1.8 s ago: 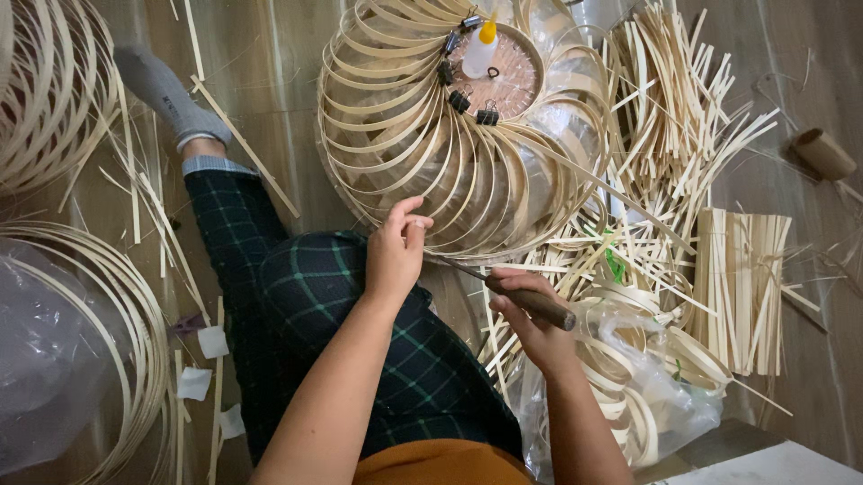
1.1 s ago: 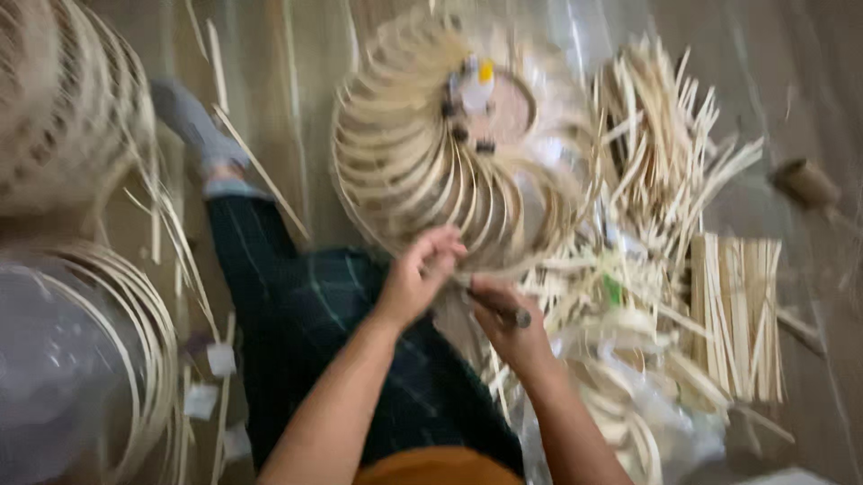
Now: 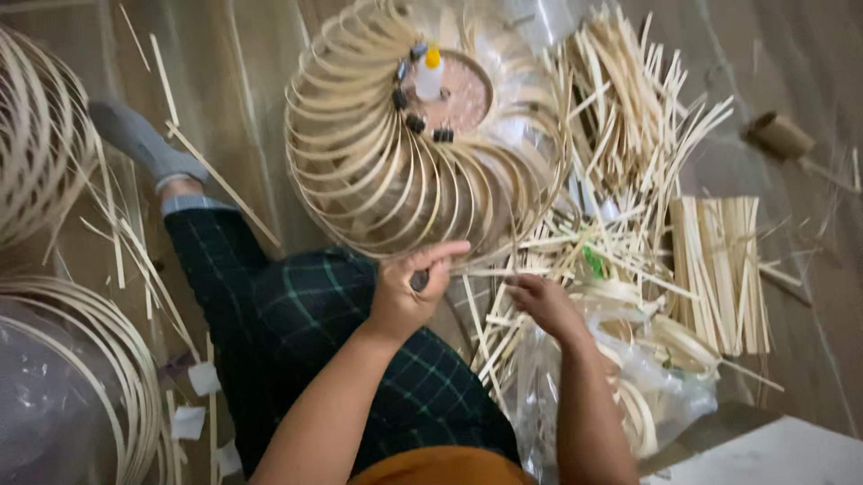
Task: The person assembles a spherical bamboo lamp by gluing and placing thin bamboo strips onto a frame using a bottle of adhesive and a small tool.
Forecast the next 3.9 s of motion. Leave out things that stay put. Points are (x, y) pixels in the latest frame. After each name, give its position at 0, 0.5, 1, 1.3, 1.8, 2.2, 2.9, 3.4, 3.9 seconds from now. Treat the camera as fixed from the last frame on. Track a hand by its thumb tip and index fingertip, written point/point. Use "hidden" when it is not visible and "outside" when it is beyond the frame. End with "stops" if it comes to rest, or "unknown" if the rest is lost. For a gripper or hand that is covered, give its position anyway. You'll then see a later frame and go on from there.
knife with wooden handle: (419, 280) (411, 278) (413, 280) (436, 299) (413, 284) (414, 286) (495, 343) (523, 283) (518, 301)
left hand: (443, 260)/(462, 246) (431, 251)/(445, 235) (435, 253)/(449, 237) (455, 276)/(473, 264) (433, 258)/(445, 244) (432, 257)/(445, 243) (524, 331)/(546, 319) (419, 269)/(426, 258) (447, 312)/(453, 276)
right hand: (512, 288)/(512, 286) (468, 274)/(473, 274) (463, 275)/(469, 275) (463, 276)/(465, 275) (460, 277)/(463, 278) (461, 279)/(463, 281) (455, 320)/(469, 290) (538, 275)/(529, 274) (509, 294)/(508, 291)

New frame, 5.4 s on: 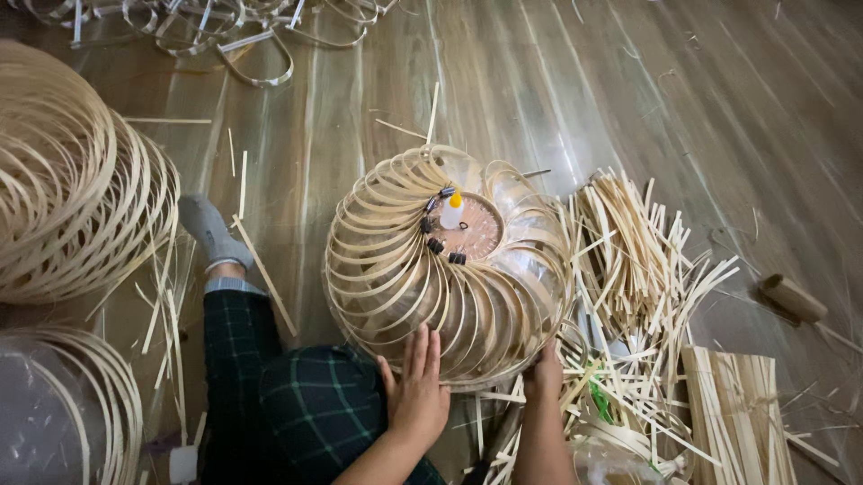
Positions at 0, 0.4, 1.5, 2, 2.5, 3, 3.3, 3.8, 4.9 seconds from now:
round bamboo lamp frame: (448, 267) (452, 259) (449, 251) (462, 253) (460, 252) (455, 253) (456, 254) (463, 251) (466, 255)
left hand: (446, 387)/(433, 332) (426, 363)/(419, 309) (414, 325)/(398, 289) (413, 323)/(399, 288) (408, 320)/(395, 287) (406, 319)/(394, 287) (407, 321)/(394, 289) (410, 322)/(398, 290) (415, 325)/(404, 295)
right hand: (552, 335)/(537, 330) (528, 351)/(520, 345) (514, 378)/(503, 379) (539, 402)/(549, 400) (574, 430)/(577, 423) (540, 440)/(545, 431) (506, 440)/(508, 434) (497, 451)/(503, 439) (478, 412)/(480, 407)

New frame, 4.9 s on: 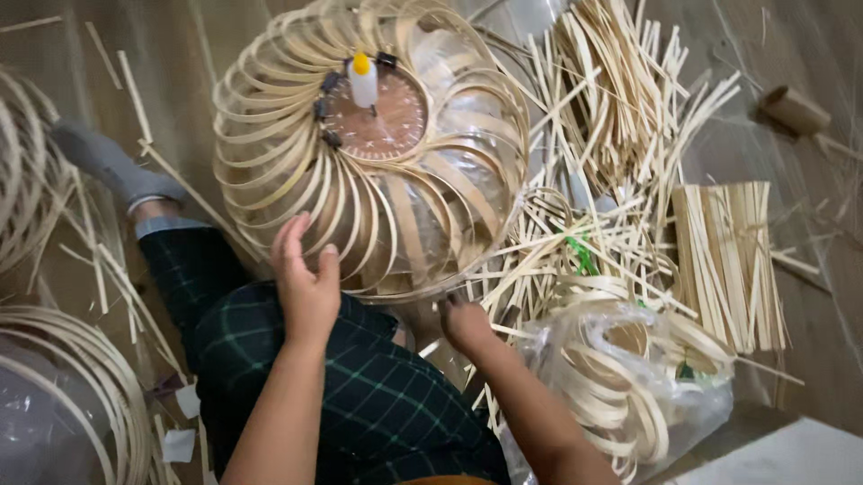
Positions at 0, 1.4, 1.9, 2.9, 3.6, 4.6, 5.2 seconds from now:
round bamboo lamp frame: (371, 148) (347, 175) (347, 175) (347, 175) (354, 181) (357, 175) (354, 173)
thin bamboo strip: hidden (417, 334) (429, 317) (429, 335) (467, 259) (476, 246) (464, 237)
left hand: (329, 249)/(305, 216) (386, 286)/(398, 281) (358, 259)/(372, 257) (393, 285)/(402, 274) (408, 256)/(391, 209) (416, 257)/(407, 202) (415, 255)/(407, 199)
right hand: (445, 311)/(446, 305) (541, 301)/(533, 292) (770, 342)/(777, 324) (416, 286)/(413, 258) (459, 255)/(460, 240) (434, 217)/(438, 205) (459, 215)/(456, 209)

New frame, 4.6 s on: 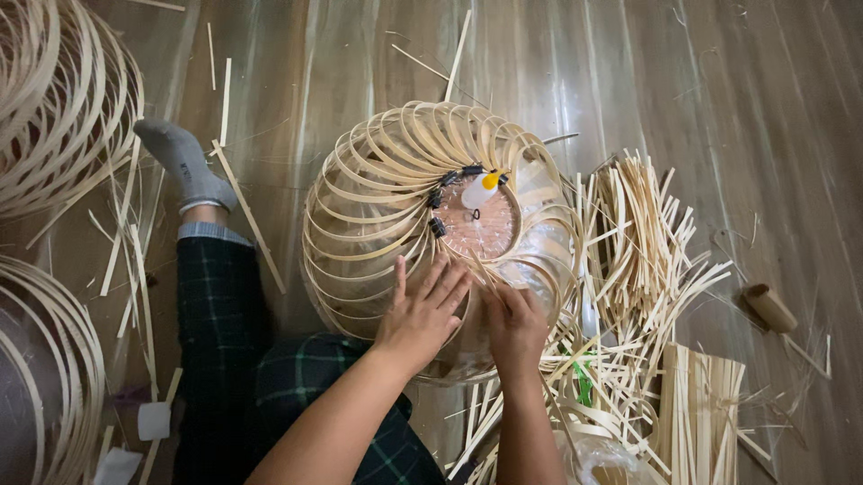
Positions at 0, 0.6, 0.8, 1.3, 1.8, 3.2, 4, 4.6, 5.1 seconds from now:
thin bamboo strip: (519, 330) (508, 319) (517, 329) (529, 331) (522, 330) (528, 337) (513, 319) (501, 323) (486, 364)
left hand: (457, 322)/(468, 273) (456, 320)/(470, 271) (456, 320)/(470, 270) (455, 321)/(468, 270) (456, 320)/(468, 270) (458, 322)/(468, 270) (462, 325)/(472, 274) (466, 325)/(473, 275) (478, 309)/(465, 300)
right hand: (489, 294)/(495, 285) (509, 298)/(506, 292) (540, 309)/(542, 296) (500, 290)/(497, 278) (498, 286)/(494, 273) (489, 293)/(498, 292) (510, 326)/(506, 319) (501, 326)/(502, 319) (481, 338)/(477, 330)

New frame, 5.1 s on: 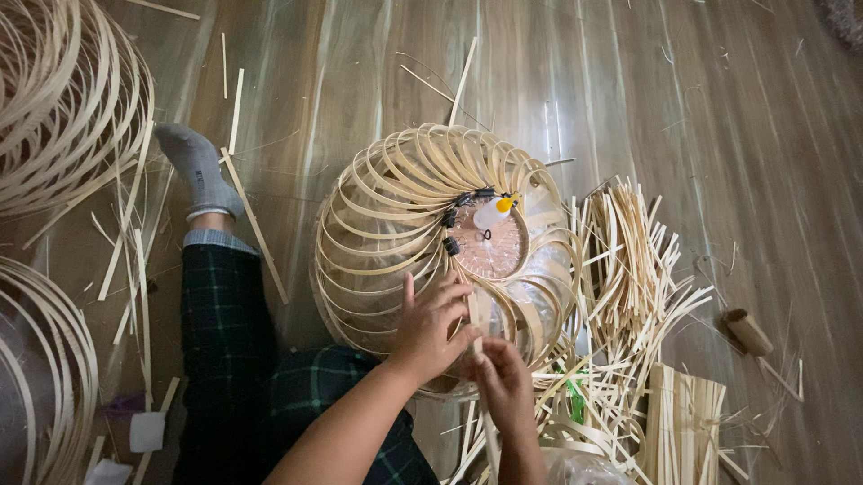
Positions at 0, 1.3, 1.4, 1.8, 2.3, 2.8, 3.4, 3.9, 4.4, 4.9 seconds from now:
thin bamboo strip: (483, 384) (475, 382) (473, 383) (511, 341) (519, 352) (517, 350) (520, 363) (527, 358) stops
left hand: (480, 329)/(466, 320) (465, 320)/(475, 309) (462, 323)/(474, 312) (458, 311)/(465, 294) (466, 338)/(472, 290) (467, 338)/(472, 290) (464, 335)/(471, 288) (465, 339)/(472, 289) (468, 339)/(476, 284) (472, 341)/(477, 282)
right hand: (479, 358)/(475, 350) (479, 359)/(476, 353) (478, 359)/(475, 357) (505, 347)/(505, 340) (493, 318)/(500, 312) (492, 314)/(499, 308) (549, 325)/(550, 314) (499, 308)/(500, 300) stops

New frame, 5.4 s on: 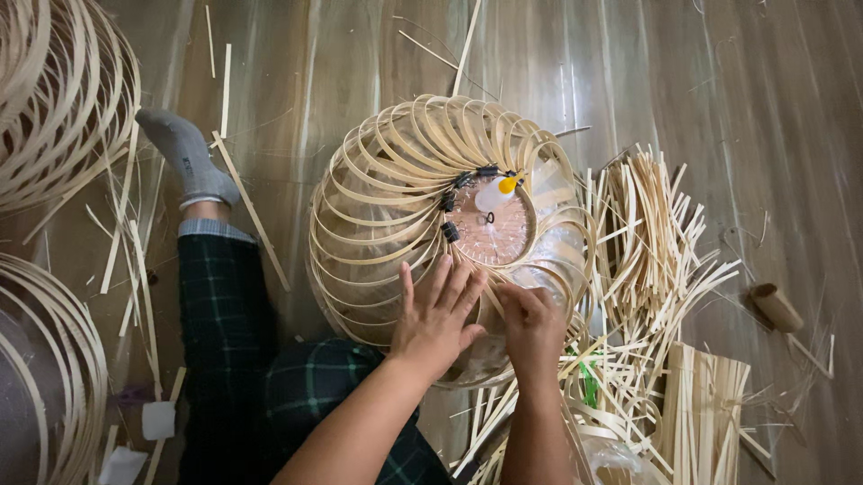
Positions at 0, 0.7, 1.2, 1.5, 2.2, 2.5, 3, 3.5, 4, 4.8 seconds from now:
glue bottle with yellow cap: (495, 194) (495, 194) (495, 194) (495, 194) (512, 190) (546, 250) (547, 309) (520, 292) (505, 286) (519, 288)
thin bamboo strip: (537, 348) (538, 350) (538, 353) (541, 353) (550, 357) (550, 353) (553, 358) (567, 362) stops
left hand: (479, 330)/(482, 271) (480, 329)/(483, 271) (478, 324)/(481, 269) (466, 314)/(480, 270) (468, 308)/(477, 267) (479, 309)/(482, 259) (479, 306)/(483, 255) (489, 301)/(485, 255) stops
right hand: (507, 294)/(505, 284) (503, 294)/(504, 284) (505, 291)/(512, 283) (508, 258)/(529, 243) (493, 195)/(509, 189) (527, 254)/(530, 242) (532, 317)/(542, 299) (510, 294)/(527, 275) (495, 284)/(514, 268) (512, 285)/(530, 274)

